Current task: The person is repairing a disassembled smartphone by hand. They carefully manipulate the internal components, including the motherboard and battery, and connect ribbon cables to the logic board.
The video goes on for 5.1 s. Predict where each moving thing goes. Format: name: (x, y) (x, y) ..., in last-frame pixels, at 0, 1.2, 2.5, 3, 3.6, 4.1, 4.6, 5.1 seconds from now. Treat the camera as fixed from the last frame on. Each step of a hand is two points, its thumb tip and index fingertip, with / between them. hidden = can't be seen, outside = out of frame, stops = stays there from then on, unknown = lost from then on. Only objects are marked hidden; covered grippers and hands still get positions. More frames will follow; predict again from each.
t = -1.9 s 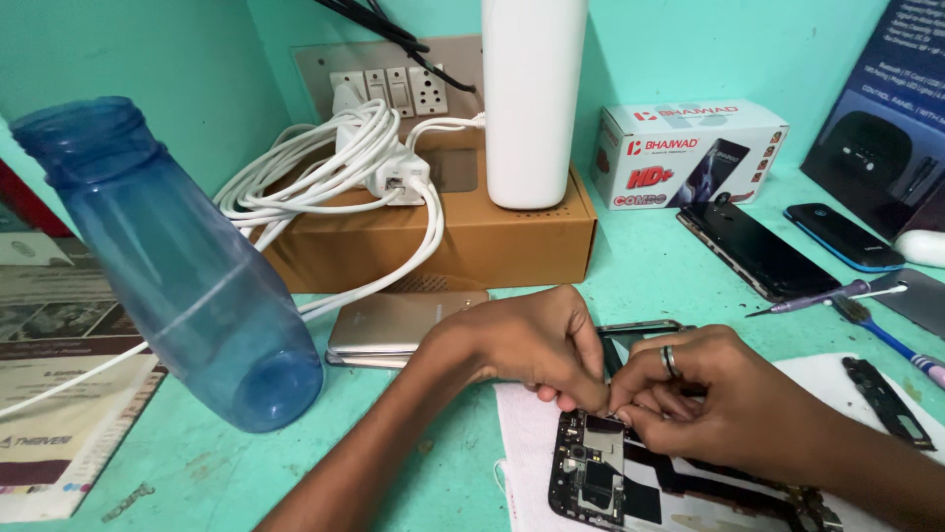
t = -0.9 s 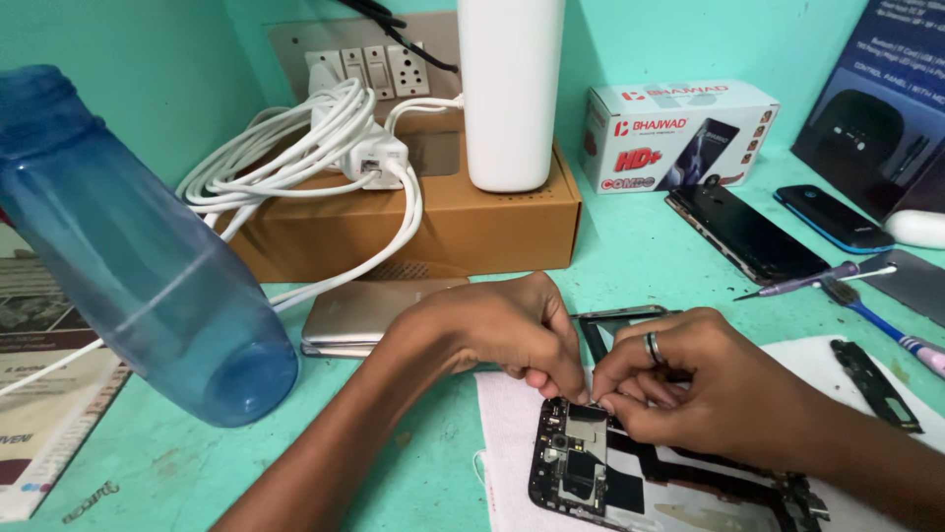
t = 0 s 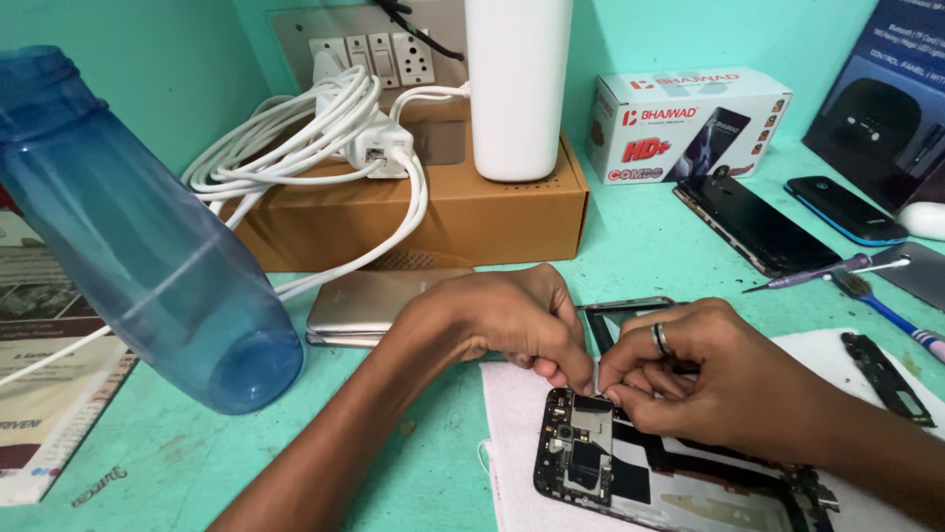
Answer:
thin black antenna cable: hidden hidden (652, 397) (650, 401) (656, 396) (657, 392) (584, 363) (636, 318)
metal tweezers: hidden hidden hidden hidden (784, 377) (737, 349) (787, 374) (854, 408)
left hand: (587, 388)/(565, 383) (586, 392)/(571, 385) (576, 386)/(568, 388) (578, 403)/(574, 395) (579, 398)/(575, 391) (581, 397)/(573, 391) (657, 354)/(655, 354) (654, 293)/(658, 305)
right hand: (616, 410)/(602, 392) (613, 409)/(596, 391) (797, 330)/(781, 314) (772, 359)/(757, 338) (809, 404)/(798, 381) (741, 431)/(750, 429) (736, 347)/(732, 333) (652, 255)/(638, 265)

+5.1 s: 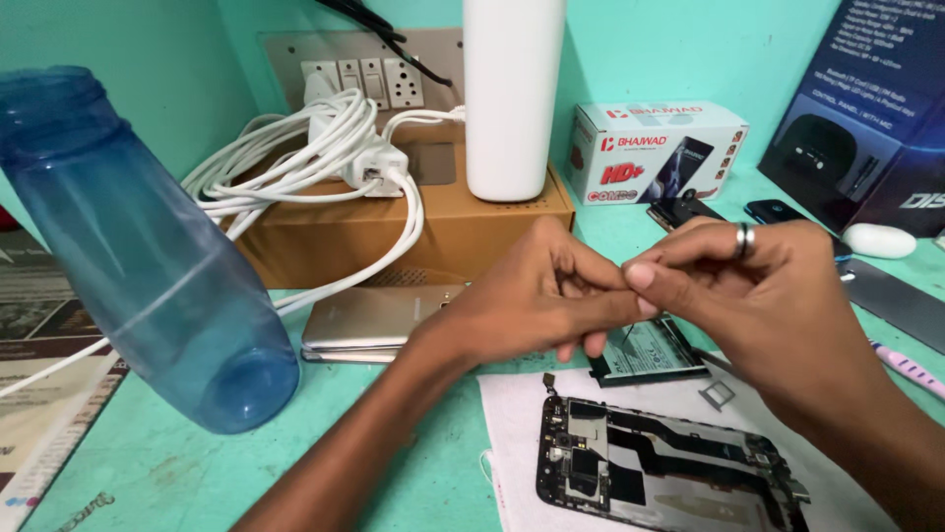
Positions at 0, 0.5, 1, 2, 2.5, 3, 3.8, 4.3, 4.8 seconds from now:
thin black antenna cable: (629, 334) (641, 344) (610, 403) (613, 387) (615, 388) (610, 395) (605, 411) (599, 406) (598, 404)
metal tweezers: (816, 411) (889, 448) stops
left hand: (646, 311)/(648, 322) (626, 345)/(630, 335) (594, 394)/(595, 394) (595, 393)/(594, 395) (596, 394)/(591, 391) (591, 389)/(588, 392) (567, 407)/(582, 407) stops
right hand: (643, 276)/(629, 285) (640, 367)/(638, 367) (611, 413)/(624, 416) (627, 402)/(622, 390) (622, 403)/(629, 399) (621, 416)/(621, 406) (625, 425)/(624, 418) (607, 412)/(610, 417) (606, 406)/(614, 408)

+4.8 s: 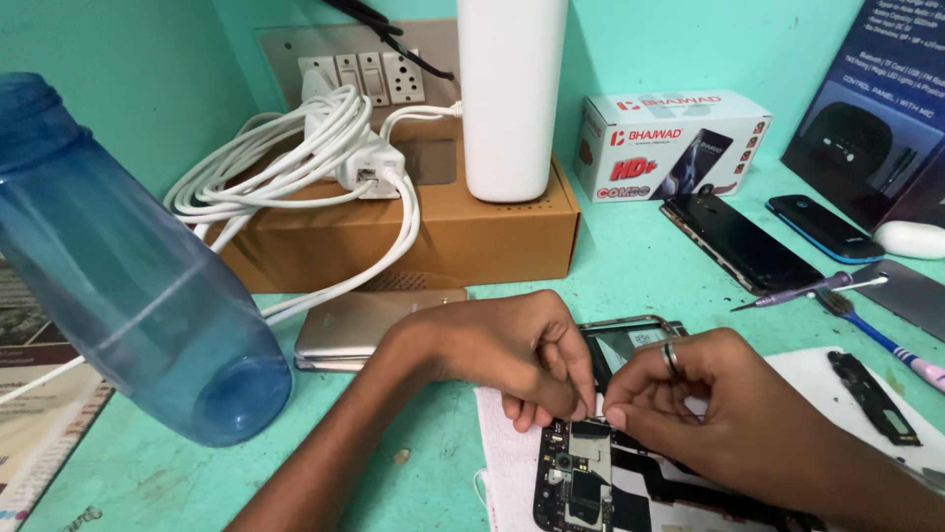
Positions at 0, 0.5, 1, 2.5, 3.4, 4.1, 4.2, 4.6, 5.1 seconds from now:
right hand: (609, 419)/(617, 420) (616, 420)/(613, 419) (607, 416)/(603, 411) stops

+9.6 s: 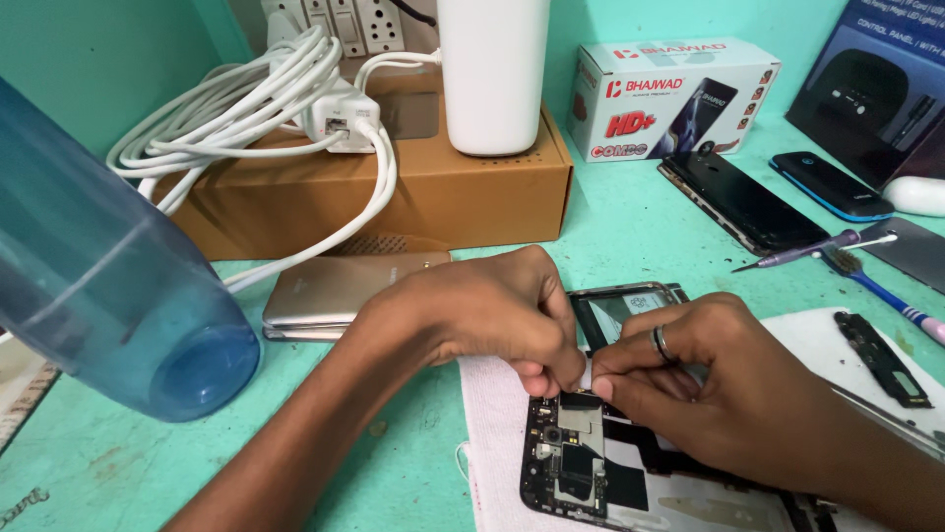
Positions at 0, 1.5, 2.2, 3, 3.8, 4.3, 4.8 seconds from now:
thin black antenna cable: (586, 390) (605, 391) (609, 381) (627, 356) (630, 389) (622, 393) (619, 390)
left hand: (571, 381)/(560, 383) (573, 381)/(559, 382) (581, 365)/(578, 373) (599, 359)/(588, 368) (594, 370)/(590, 372) (584, 367)/(586, 372) (586, 366)/(591, 374)
right hand: (596, 395)/(586, 380) (632, 397)/(622, 394) (636, 408)/(628, 403) (646, 375)/(656, 365) (682, 411)/(670, 395) (672, 417)/(660, 404) (680, 416)/(656, 403)

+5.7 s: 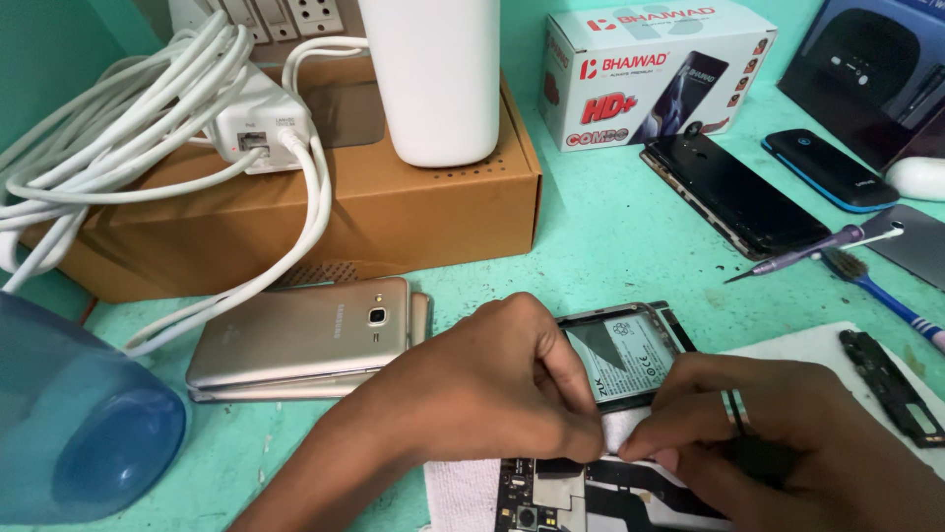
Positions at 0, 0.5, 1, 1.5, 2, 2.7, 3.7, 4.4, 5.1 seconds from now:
disassembled smartphone chassis: (641, 501) (641, 501) (641, 501) (641, 501) (641, 501) (641, 501) (668, 523) (656, 502) (644, 462)
thin black antenna cable: (614, 454) (652, 453) (617, 458) (616, 460) (611, 461) (640, 463) (635, 481) (620, 451) (623, 435)
left hand: (582, 453)/(587, 441) (586, 459)/(584, 444) (581, 460)/(564, 443) (584, 462)/(574, 449) (588, 460)/(572, 448) (585, 458)/(593, 450) outside/(564, 478) outside/(525, 497) outside/(533, 478)
right hand: (679, 462)/(652, 454) (693, 470)/(661, 440) (685, 500)/(636, 464) (688, 511)/(628, 464) (675, 517)/(676, 500) (709, 496)/(678, 466) (658, 485)/(685, 476) outside/(642, 417) (649, 481)/(639, 435)

